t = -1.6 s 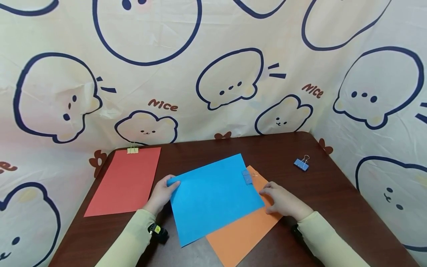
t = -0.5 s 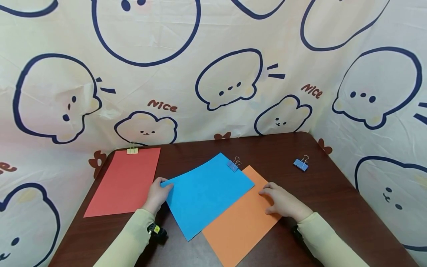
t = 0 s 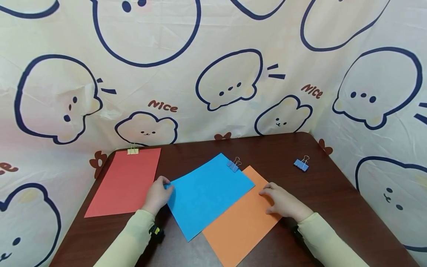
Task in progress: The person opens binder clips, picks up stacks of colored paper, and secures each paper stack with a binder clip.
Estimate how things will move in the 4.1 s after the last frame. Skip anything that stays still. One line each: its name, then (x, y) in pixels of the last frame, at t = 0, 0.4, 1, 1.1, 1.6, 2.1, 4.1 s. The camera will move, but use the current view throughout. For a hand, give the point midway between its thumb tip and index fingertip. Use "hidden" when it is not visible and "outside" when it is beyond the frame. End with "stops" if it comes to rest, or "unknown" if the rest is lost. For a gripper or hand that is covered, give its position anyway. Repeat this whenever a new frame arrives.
blue paper stack: (208, 195) (208, 195) (208, 195) (208, 195) (206, 194) (204, 192) (196, 180)
blue binder clip: (234, 166) (234, 166) (234, 167) (234, 167) (231, 164) (228, 161) (201, 149)
left hand: (167, 185) (172, 188) (190, 205) (190, 205) unknown

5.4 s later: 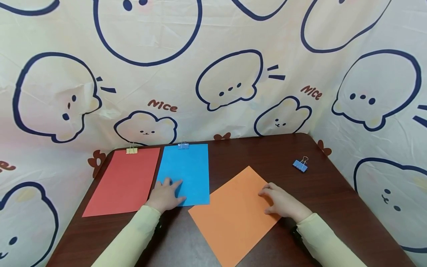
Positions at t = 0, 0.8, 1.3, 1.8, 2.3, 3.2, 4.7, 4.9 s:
left hand: (178, 189) (175, 190) (174, 191) (174, 191) (173, 192) (173, 194) (208, 225) (207, 225)

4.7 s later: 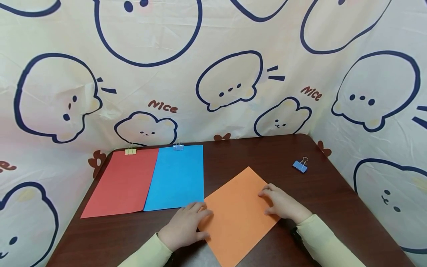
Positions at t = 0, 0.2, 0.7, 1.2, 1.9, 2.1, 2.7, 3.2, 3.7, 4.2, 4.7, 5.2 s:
right hand: (256, 205) (256, 205) (256, 205) (256, 204) (260, 192) (263, 185) (282, 168) (293, 163) (297, 159) (299, 160) (299, 160) (293, 159)

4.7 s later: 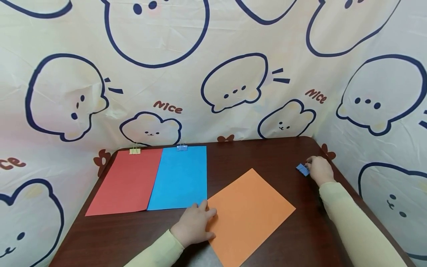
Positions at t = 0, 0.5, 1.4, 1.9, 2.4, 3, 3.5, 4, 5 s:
blue binder clip: (303, 169) (300, 166) (291, 167) (292, 169) (292, 169) (291, 170) (293, 170) (293, 170) (290, 168)
right hand: (302, 163) (297, 161) (290, 167) (291, 170) (291, 173) (289, 174) (289, 166) (290, 169) (287, 167)

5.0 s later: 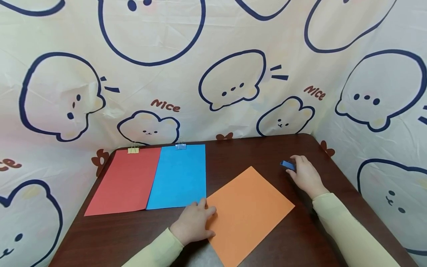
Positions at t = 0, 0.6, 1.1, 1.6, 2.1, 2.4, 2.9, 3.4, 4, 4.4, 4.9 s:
blue binder clip: (288, 165) (279, 170) (276, 174) stops
left hand: (211, 225) (210, 223) (209, 217) (210, 213) (213, 209) (213, 208) (212, 208) (213, 206) (213, 206) (213, 208) (202, 215)
right hand: (286, 165) (276, 169) (275, 173) stops

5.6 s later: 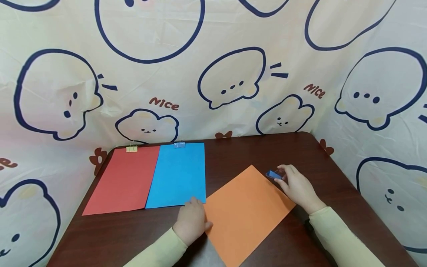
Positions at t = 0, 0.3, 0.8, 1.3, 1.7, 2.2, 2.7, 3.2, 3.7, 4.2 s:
left hand: (201, 219) (204, 221) (205, 223) (205, 223) (205, 222) (206, 219) (206, 218) (205, 212) (201, 205) (198, 204)

